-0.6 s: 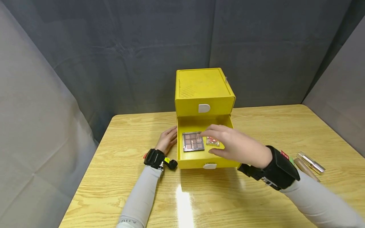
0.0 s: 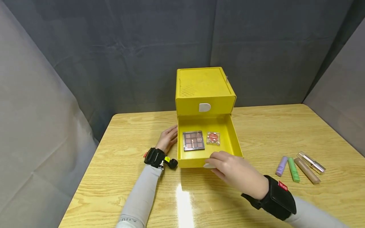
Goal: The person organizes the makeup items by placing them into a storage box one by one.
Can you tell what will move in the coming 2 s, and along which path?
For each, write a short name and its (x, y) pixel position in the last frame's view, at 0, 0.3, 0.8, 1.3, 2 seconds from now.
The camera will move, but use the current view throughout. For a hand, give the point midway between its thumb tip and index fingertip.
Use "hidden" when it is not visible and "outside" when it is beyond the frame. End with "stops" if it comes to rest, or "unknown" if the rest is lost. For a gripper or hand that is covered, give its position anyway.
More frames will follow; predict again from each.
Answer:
yellow drawer with white handle: (208, 162) (207, 162) (207, 162) (207, 159) (205, 137)
right hand: (210, 167) (210, 166) (210, 166) (210, 161) (207, 141)

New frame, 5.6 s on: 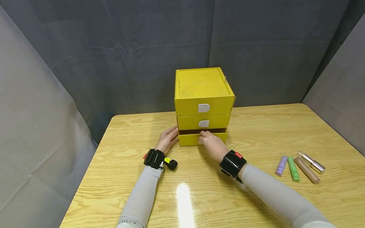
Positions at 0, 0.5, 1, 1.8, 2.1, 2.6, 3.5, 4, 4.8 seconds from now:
yellow drawer with white handle: (202, 139) (203, 149) (205, 160) (206, 170) (206, 173) (207, 176) stops
right hand: (202, 142) (205, 151) (205, 162) (206, 173) (206, 177) (207, 180) (229, 141) (265, 138) (278, 163)

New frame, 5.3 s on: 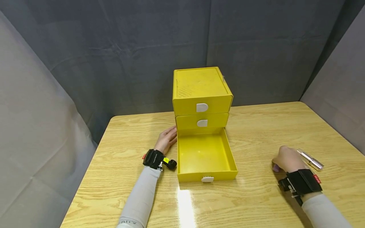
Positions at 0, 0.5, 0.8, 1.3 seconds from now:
purple lip balm tube: (277, 167) (277, 159) (268, 139) (236, 130)
right hand: (277, 163) (277, 152) (266, 133) (236, 125)

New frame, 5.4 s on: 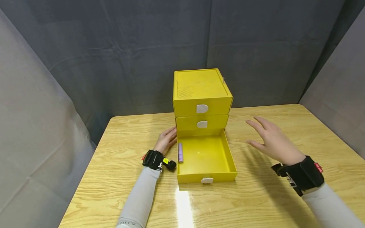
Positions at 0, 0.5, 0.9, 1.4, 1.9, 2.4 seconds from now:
green lip balm tube: (291, 169) (291, 169) (291, 169) (290, 169) (285, 162) (256, 137)
right hand: (248, 132) (280, 149) (284, 159) (287, 161) (282, 154) (254, 130)

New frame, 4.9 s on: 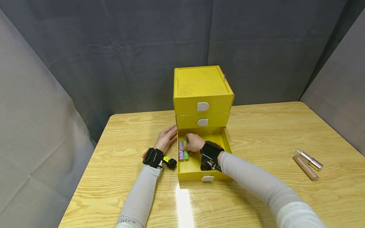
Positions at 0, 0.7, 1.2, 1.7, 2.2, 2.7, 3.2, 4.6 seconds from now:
beige concealer tube: (306, 167) (306, 167) (306, 167) (306, 167) (306, 167) (306, 167) (303, 163) (253, 134)
right hand: (184, 146) (185, 139) (201, 138) (243, 130) (285, 139) (295, 156) (298, 157) (246, 127)

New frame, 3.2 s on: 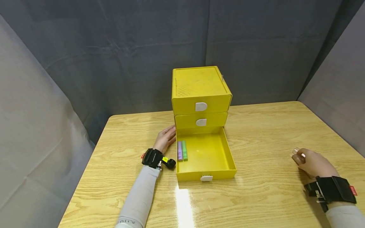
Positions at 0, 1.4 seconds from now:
beige concealer tube: (300, 162) (250, 133)
right hand: (296, 156) (244, 127)

